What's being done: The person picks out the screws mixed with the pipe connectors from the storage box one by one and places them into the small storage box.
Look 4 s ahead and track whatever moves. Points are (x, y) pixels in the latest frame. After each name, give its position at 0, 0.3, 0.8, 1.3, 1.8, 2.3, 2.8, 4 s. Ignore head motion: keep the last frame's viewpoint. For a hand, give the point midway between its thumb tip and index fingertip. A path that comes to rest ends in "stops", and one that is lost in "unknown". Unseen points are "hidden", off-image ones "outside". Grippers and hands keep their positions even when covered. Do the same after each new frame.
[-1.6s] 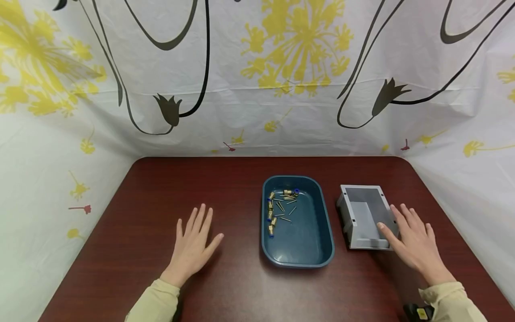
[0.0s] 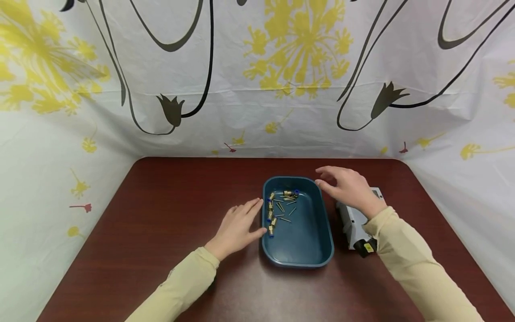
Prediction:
thin metal screw: (284, 219) (284, 219) (284, 219) (284, 219) (284, 220) (284, 220) (284, 221) (290, 204)
right hand: (321, 178) (304, 182) (289, 196) (287, 207) (288, 219) (287, 220) (287, 221) (295, 204)

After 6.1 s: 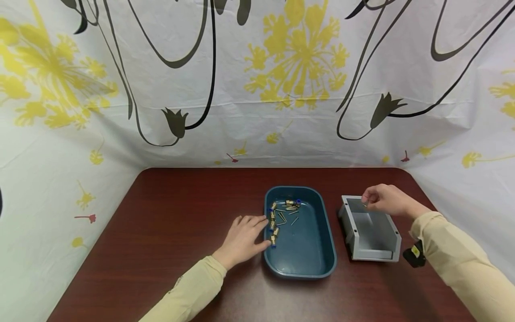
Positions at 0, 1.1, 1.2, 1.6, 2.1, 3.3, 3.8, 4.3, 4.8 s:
thin metal screw: (365, 205) (361, 232) stops
right hand: (370, 206) (362, 201) (359, 199) (336, 193) (308, 198) (286, 218) (286, 223) (287, 225) (285, 227)

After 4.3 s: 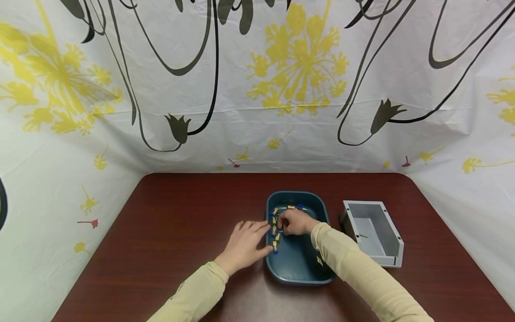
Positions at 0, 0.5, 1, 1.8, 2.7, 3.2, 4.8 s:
thin metal screw: (282, 230) (281, 231) (282, 229) (284, 217) (302, 202) (318, 200) (363, 211)
right hand: (288, 230) (287, 232) (288, 230) (288, 215) (307, 202) (323, 201) (369, 212)

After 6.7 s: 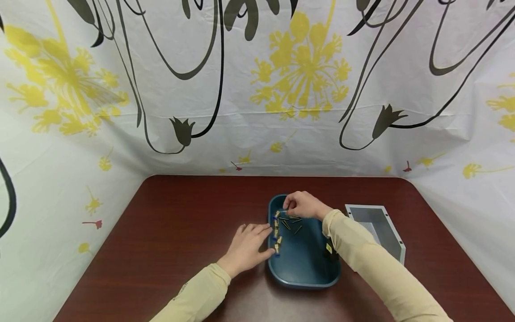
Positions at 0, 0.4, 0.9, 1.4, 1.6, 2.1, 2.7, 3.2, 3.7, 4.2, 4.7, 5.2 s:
thin metal screw: (286, 225) (286, 225) hidden hidden hidden hidden (285, 221) (288, 220) (288, 216) (292, 213) (302, 210) (313, 209)
right hand: (291, 212) (290, 218) (291, 222) (287, 224) (287, 224) (287, 225) (290, 225) (292, 223) (292, 218) (296, 215) (307, 212) (317, 210)

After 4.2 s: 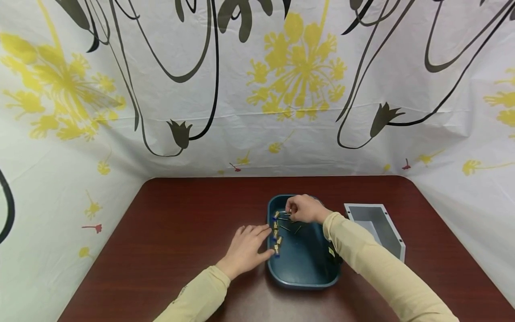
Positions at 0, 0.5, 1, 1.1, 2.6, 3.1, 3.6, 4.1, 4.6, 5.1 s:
thin metal screw: (290, 214) (299, 210) (311, 209) (313, 209) (358, 210) (365, 215) (368, 227) stops
right hand: (294, 215) (305, 212) (316, 210) (318, 210) (362, 212) (369, 216) (369, 216) (354, 211) (334, 207) (309, 207)

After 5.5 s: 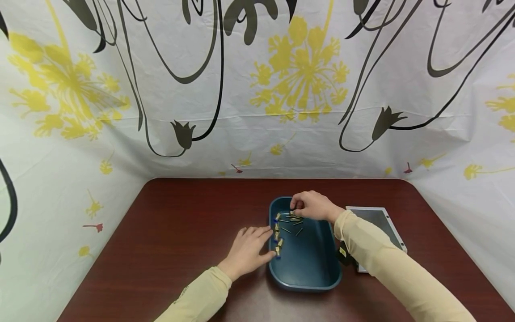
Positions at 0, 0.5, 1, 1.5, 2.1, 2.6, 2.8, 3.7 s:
right hand: (298, 212) (290, 216) (289, 224) (288, 229) stops

